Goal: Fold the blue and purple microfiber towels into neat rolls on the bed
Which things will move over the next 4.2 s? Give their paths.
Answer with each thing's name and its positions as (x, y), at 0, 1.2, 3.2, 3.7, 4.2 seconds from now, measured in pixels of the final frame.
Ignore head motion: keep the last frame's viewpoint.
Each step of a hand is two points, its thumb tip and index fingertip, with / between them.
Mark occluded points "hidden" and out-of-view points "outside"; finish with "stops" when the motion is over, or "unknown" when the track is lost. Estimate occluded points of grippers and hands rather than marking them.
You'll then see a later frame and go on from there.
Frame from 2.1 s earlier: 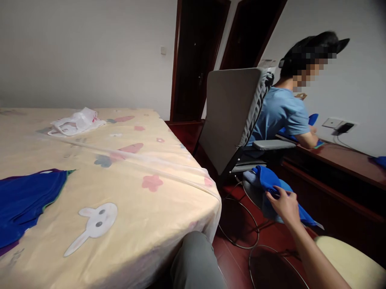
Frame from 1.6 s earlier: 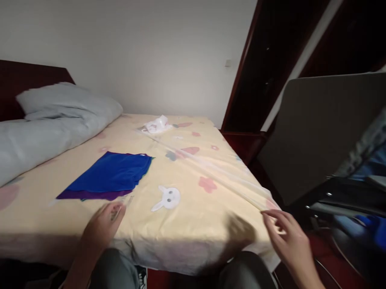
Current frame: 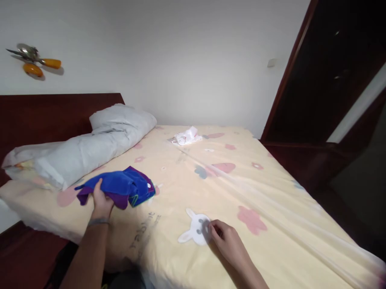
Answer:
blue microfiber towel: (115, 183) (117, 199) outside (246, 71) (219, 179)
left hand: (106, 181)/(112, 177) (107, 216)/(106, 218) outside outside (203, 207)/(198, 204)
right hand: (210, 225)/(208, 233) (217, 233)/(214, 241) unknown

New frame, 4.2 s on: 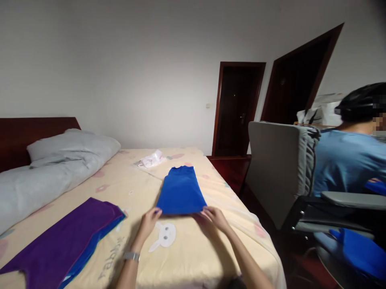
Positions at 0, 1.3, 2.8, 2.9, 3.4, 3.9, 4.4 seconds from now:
blue microfiber towel: (181, 193) (185, 208) (184, 210) (184, 210) (185, 209) (184, 209) (184, 206)
left hand: (166, 211)/(164, 212) (165, 240)/(161, 246) (163, 240)/(159, 245) (163, 241)/(159, 244) (161, 237)/(160, 242) (158, 252)/(167, 243) (158, 245)/(158, 246)
right hand: (202, 208)/(204, 214) (213, 233)/(215, 240) (213, 235)/(216, 240) (214, 235)/(217, 239) (215, 232)/(215, 234) (214, 247)/(208, 239) (216, 239)/(213, 236)

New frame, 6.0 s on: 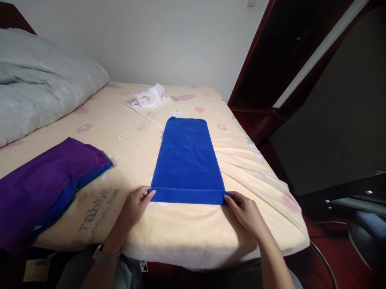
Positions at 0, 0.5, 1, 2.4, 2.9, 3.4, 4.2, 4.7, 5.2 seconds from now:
left hand: (153, 191)/(153, 193) (153, 193)/(152, 187) (162, 206)/(167, 201) (150, 188)/(149, 181) (156, 191)/(151, 184) (179, 215)/(185, 194) (151, 200)/(161, 188) (150, 187)/(149, 178) (154, 183)/(152, 186)
right hand: (226, 194)/(223, 197) (227, 193)/(225, 197) (223, 200)/(220, 196) (229, 188)/(224, 190) (226, 191)/(225, 192) (190, 215)/(185, 193) (225, 201)/(217, 186) (226, 185)/(222, 188) (222, 178)/(219, 180)

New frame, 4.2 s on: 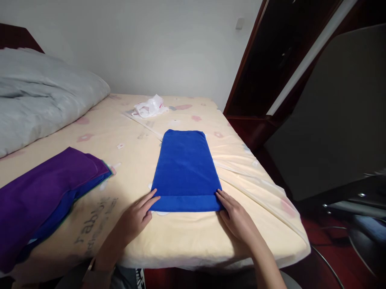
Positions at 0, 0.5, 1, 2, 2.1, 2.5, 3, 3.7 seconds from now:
blue microfiber towel: (186, 170) (186, 164) (185, 162) (185, 177) stops
left hand: (150, 209)/(160, 197) (149, 195)/(148, 186) (153, 191)/(151, 194) (145, 201)/(139, 209) (143, 200)/(140, 206) (150, 201)/(146, 210) (153, 200)/(150, 207) (153, 198)/(147, 199)
right hand: (224, 208)/(216, 192) (224, 191)/(221, 195) (220, 185)/(218, 187) (227, 199)/(229, 200) (227, 195)/(228, 198) (226, 197)/(223, 200) (224, 196)/(223, 200) (222, 195)/(221, 195)

